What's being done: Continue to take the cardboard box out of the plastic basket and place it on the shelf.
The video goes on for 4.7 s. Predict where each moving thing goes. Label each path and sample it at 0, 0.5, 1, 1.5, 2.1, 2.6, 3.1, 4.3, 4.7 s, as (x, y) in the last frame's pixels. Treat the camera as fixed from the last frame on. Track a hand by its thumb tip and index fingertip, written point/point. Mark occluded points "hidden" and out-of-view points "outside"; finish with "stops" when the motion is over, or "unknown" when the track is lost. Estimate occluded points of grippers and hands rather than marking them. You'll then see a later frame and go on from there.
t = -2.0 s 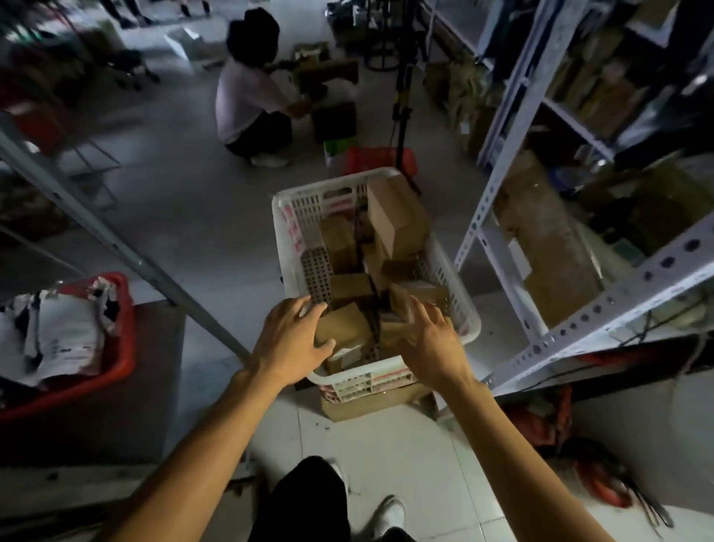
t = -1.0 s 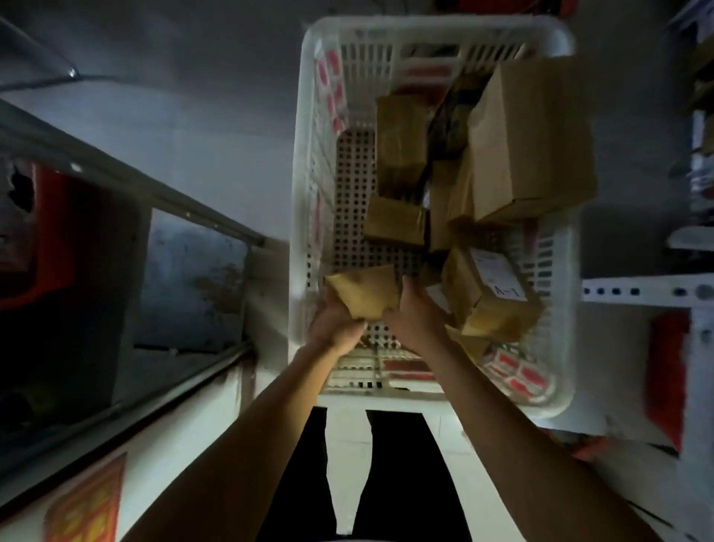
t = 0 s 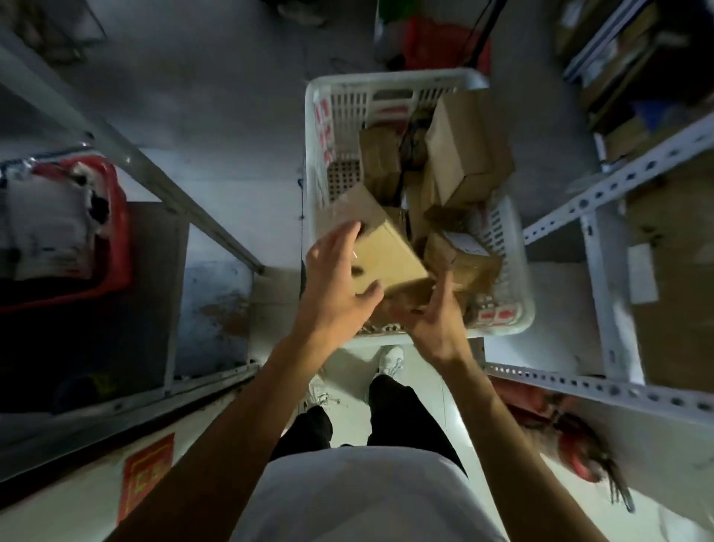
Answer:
cardboard box with tilted A-1 corner sticker: (374, 248) (336, 283) (348, 289) (367, 295) (474, 349) (546, 449) outside hidden hidden
left hand: (380, 282)/(358, 223) (322, 350)/(333, 304) (333, 371)/(330, 300) (362, 350)/(326, 275) (453, 320)/(459, 291) (489, 420)/(501, 391) outside unknown
right hand: (376, 306)/(418, 269) (324, 352)/(359, 329) (354, 326)/(378, 318) (402, 333)/(402, 317) (552, 389)/(518, 340) outside/(578, 486) outside unknown

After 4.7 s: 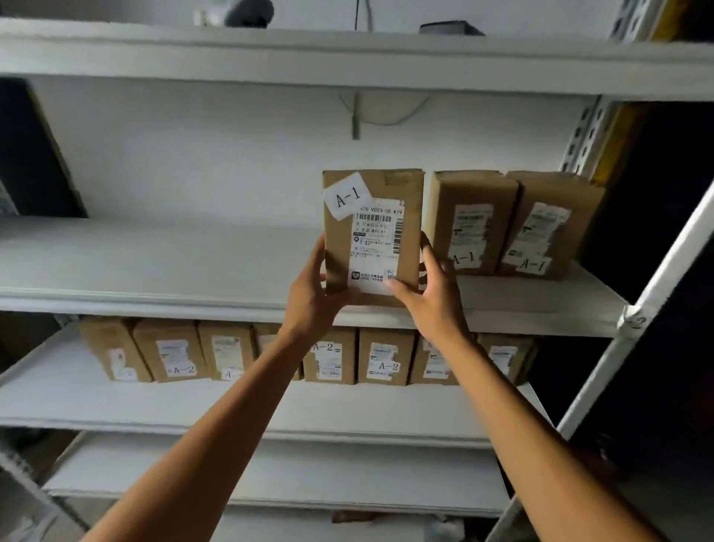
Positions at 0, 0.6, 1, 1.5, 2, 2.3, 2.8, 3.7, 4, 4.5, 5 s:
cardboard box with tilted A-1 corner sticker: (373, 235) (383, 224) (390, 221) (396, 225) stops
left hand: (352, 291)/(337, 236) (359, 263)/(354, 227) (357, 272)/(364, 233) (349, 317)/(339, 292) outside unknown
right hand: (387, 279)/(415, 240) (404, 272)/(409, 230) (414, 273)/(418, 234) (380, 309)/(379, 291) outside unknown

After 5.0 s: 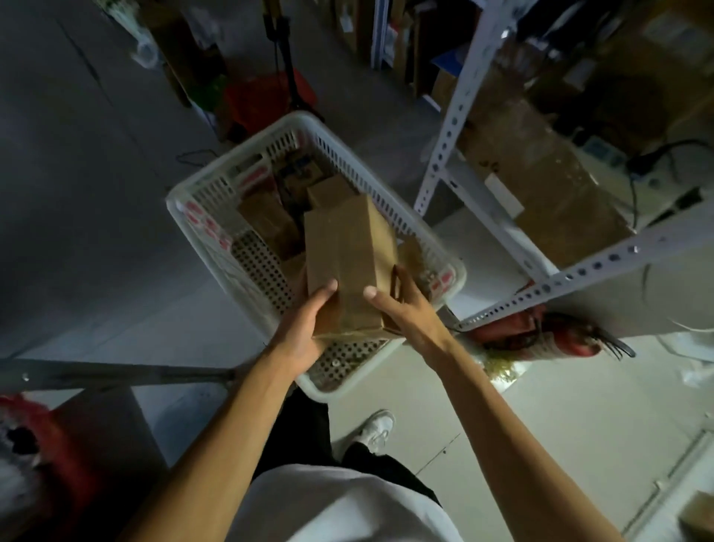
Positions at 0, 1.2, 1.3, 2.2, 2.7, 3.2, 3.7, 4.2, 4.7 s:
cardboard box with A-2 label: (350, 268) (521, 444) (569, 497) outside outside outside outside outside outside
left hand: (334, 278)/(333, 265) (523, 388)/(537, 358) (581, 454)/(606, 411) outside outside outside outside outside outside
right hand: (359, 287)/(383, 266) outside/(610, 458) outside/(662, 511) outside outside outside outside outside outside

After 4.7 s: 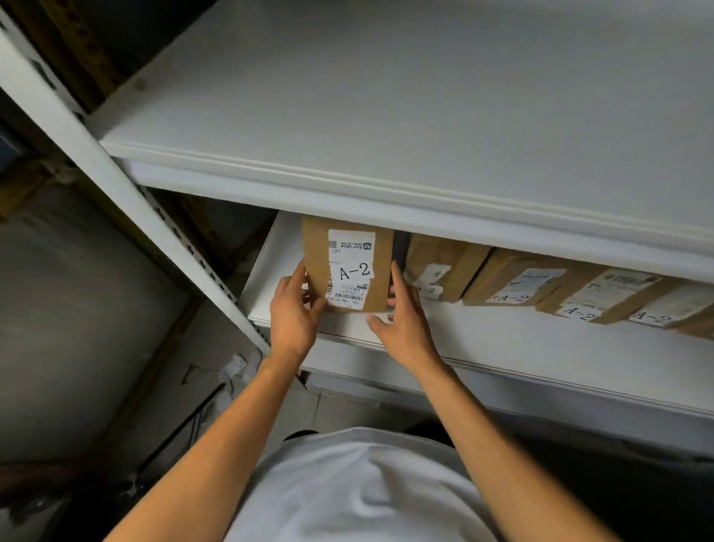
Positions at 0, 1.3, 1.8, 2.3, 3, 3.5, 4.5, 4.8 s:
left hand: (326, 300)/(314, 258) (459, 389)/(467, 347) outside outside unknown
right hand: (367, 319)/(395, 261) (499, 416)/(527, 378) outside outside unknown

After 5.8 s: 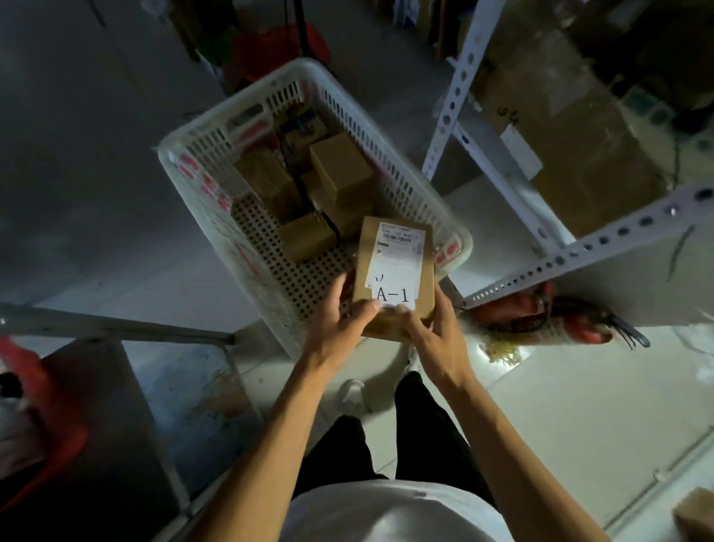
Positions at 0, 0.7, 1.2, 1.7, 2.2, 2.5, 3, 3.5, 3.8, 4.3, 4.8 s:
small cardboard box with A-1 label: (395, 274) outside hidden hidden hidden hidden hidden hidden hidden hidden hidden
left hand: (381, 297)/(354, 266) outside unknown
right hand: (398, 304)/(407, 274) outside unknown

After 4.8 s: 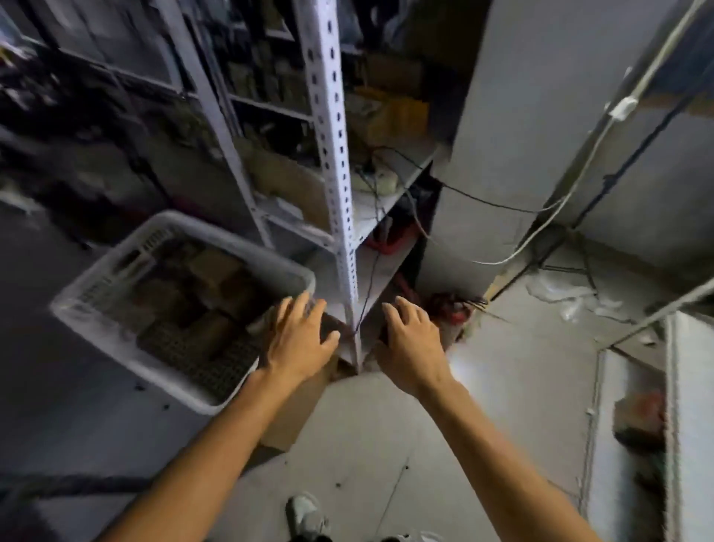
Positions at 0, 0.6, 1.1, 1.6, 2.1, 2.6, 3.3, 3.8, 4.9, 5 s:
cardboard box with diagonal shipping label and A-1 sticker: hidden (265, 323) (265, 323) (264, 320) (246, 320) (214, 310) (378, 329) outside hidden hidden
left hand: (337, 334)/(319, 304) (181, 367)/(160, 343) (223, 302)/(206, 303) (254, 314)/(247, 317) (236, 317)/(224, 313) (185, 324)/(170, 299) (341, 367)/(343, 310) outside unknown
right hand: (376, 346)/(385, 309) (209, 358)/(212, 326) (251, 295)/(253, 282) (252, 315)/(258, 302) (230, 309)/(246, 301) (208, 327)/(226, 295) (353, 374)/(400, 328) outside unknown

